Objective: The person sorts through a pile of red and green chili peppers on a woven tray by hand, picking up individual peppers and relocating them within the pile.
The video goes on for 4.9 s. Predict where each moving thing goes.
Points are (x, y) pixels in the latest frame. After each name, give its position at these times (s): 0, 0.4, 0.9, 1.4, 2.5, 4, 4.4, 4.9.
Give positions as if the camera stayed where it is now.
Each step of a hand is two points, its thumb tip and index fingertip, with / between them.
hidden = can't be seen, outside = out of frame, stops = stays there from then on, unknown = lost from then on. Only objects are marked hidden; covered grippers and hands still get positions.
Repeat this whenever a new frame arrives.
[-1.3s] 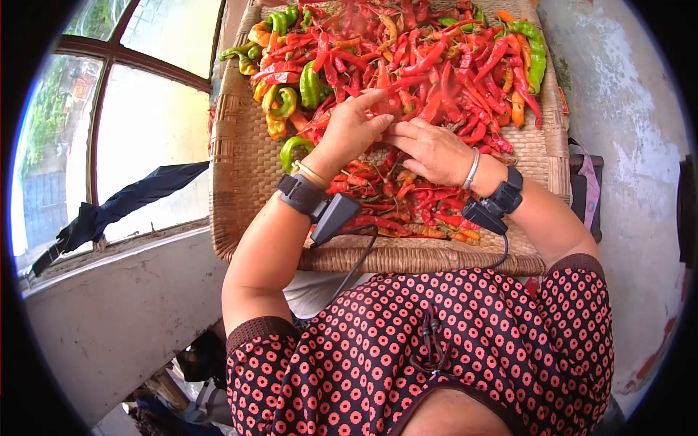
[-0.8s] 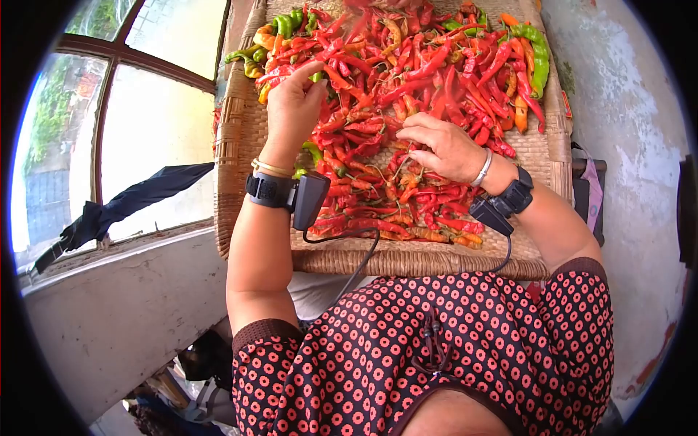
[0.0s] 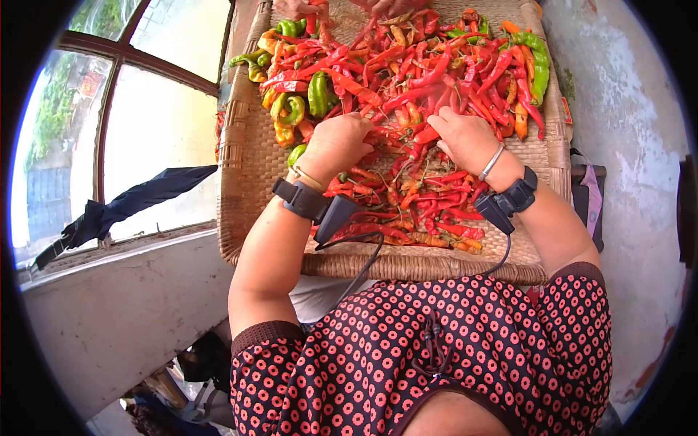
orange-red chili pepper: hidden (335, 114) (345, 136) hidden hidden hidden hidden hidden
plump red chili pepper: (426, 134) (429, 144) (424, 131) (415, 134) (414, 182) hidden hidden hidden
left hand: (366, 148)/(368, 128) (333, 94)/(340, 88) (353, 112)/(352, 112) (410, 167)/(409, 161) (407, 197)/(404, 198) (364, 113)/(366, 110) (369, 140)/(360, 126) (345, 133)/(341, 122)
right hand: (441, 141)/(436, 127) (440, 142)/(441, 133) (420, 143)/(415, 143) (416, 144)/(408, 143) (423, 174)/(417, 175) (418, 146)/(419, 156) (421, 111)/(415, 77) (371, 153)/(367, 141)

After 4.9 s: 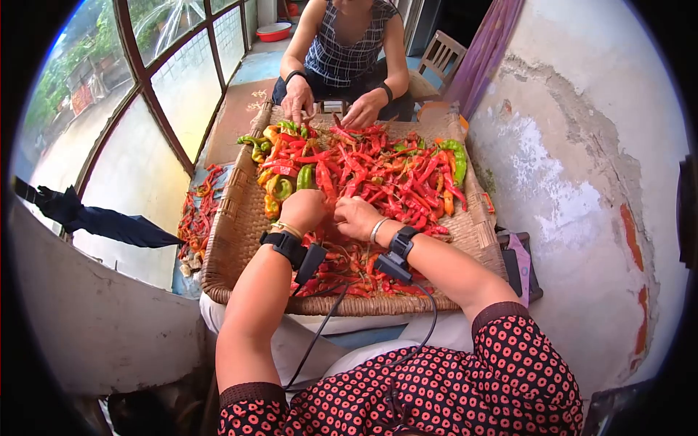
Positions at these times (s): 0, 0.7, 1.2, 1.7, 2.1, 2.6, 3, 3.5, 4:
long red chili pepper: hidden (365, 212) (396, 157) (424, 173) stops
tapered red chili pepper: hidden hidden hidden hidden (362, 214) (365, 208) (384, 158) hidden hidden
slender red chili pepper: hidden hidden hidden hidden hidden hidden hidden (378, 216) (389, 205)
left hand: (323, 209)/(320, 203) (358, 205)/(359, 205) (346, 215)/(339, 214) (345, 217)/(338, 214) (354, 219)/(353, 207) (354, 216)/(350, 213) (347, 223)/(347, 216) (348, 228)/(347, 224) (369, 227)/(371, 208)
right hand: (340, 227)/(337, 220) (379, 218)/(364, 203) (411, 140)/(409, 128) (385, 205)/(382, 181) (368, 221)/(359, 211) (379, 210)/(367, 188) (394, 155)/(392, 140) (375, 225)/(375, 213) (381, 206)/(372, 205)

